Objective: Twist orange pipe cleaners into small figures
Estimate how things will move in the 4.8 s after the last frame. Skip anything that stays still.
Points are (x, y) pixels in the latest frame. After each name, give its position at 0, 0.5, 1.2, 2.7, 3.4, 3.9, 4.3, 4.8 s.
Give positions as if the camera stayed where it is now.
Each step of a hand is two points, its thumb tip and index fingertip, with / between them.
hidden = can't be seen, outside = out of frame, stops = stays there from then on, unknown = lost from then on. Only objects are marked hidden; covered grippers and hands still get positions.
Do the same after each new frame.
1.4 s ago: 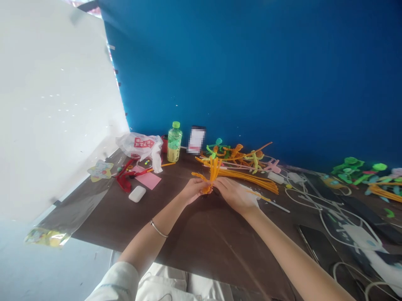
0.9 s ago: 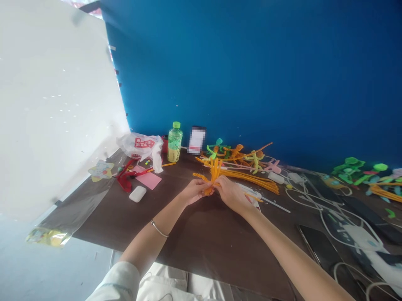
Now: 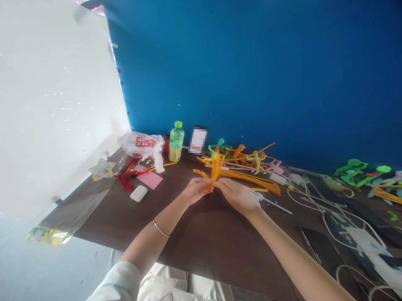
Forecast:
orange pipe cleaner figure: (213, 179) (213, 179) (210, 178) (208, 176) (206, 178) (204, 176) (205, 175) (207, 178)
left hand: (210, 181)/(211, 183) (212, 182)/(212, 183) (207, 179)/(211, 181) (207, 178)/(204, 179) stops
right hand: (221, 187)/(212, 185) (217, 181)/(216, 184) (212, 180)/(211, 180) (214, 181)/(210, 181) (212, 183)/(213, 185) (206, 184)/(204, 186) (212, 185)/(207, 182) (213, 183)/(212, 184)

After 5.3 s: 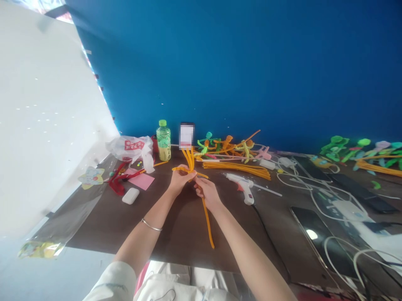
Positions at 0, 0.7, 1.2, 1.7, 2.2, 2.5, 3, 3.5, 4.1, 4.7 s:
right hand: (195, 178)/(195, 181) (201, 177)/(198, 177) (200, 175)/(200, 177) (194, 181)/(193, 185) (202, 176)/(198, 177) (203, 174)/(202, 176) (197, 176)/(196, 180) (200, 179)/(196, 179) (204, 174)/(202, 175) (194, 178)/(195, 185)

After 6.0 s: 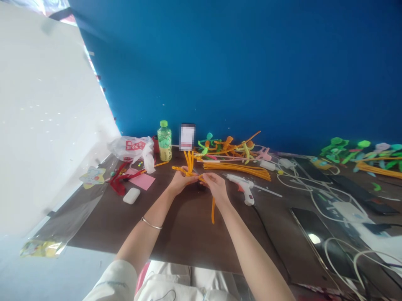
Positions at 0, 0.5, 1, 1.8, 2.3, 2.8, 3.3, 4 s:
right hand: (203, 174)/(202, 175) (197, 176)/(197, 181) (200, 180)/(196, 181) (198, 176)/(197, 179) (199, 179)/(198, 183) (205, 173)/(204, 175) (198, 176)/(196, 181) (204, 176)/(200, 176)

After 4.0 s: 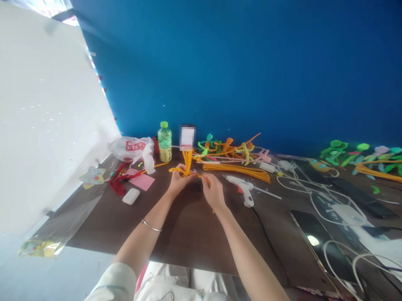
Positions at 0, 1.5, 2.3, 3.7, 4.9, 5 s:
left hand: (195, 174)/(185, 171) (196, 174)/(186, 172) (196, 174)/(189, 171) (196, 174)/(186, 172) (198, 177)/(196, 169) (196, 173)/(196, 171)

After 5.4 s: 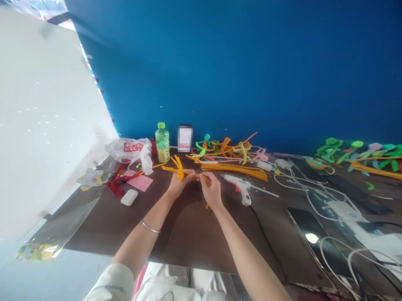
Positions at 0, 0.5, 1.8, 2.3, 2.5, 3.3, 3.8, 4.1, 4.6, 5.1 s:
right hand: (201, 175)/(200, 176) (198, 177)/(198, 179) (201, 176)/(199, 176) (195, 183)/(193, 187) (198, 182)/(195, 184) (199, 177)/(200, 179) (194, 181)/(193, 183) (199, 180)/(196, 181) (198, 176)/(197, 180) (192, 180)/(191, 185)

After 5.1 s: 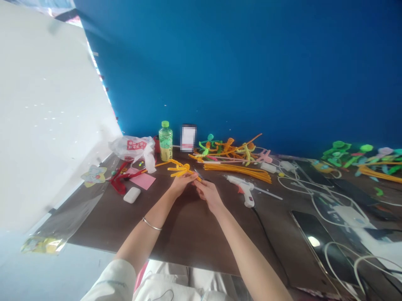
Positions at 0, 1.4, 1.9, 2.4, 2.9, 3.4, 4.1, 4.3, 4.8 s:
orange pipe cleaner figure: (183, 170) (197, 161) (189, 171) (183, 175) stops
right hand: (195, 179)/(194, 185) (210, 175)/(208, 174) (205, 179)/(201, 181) (199, 182)/(199, 185) (200, 182)/(201, 184) (197, 179)/(197, 182) (202, 180)/(198, 180) (200, 180)/(201, 180) (197, 179)/(197, 183)

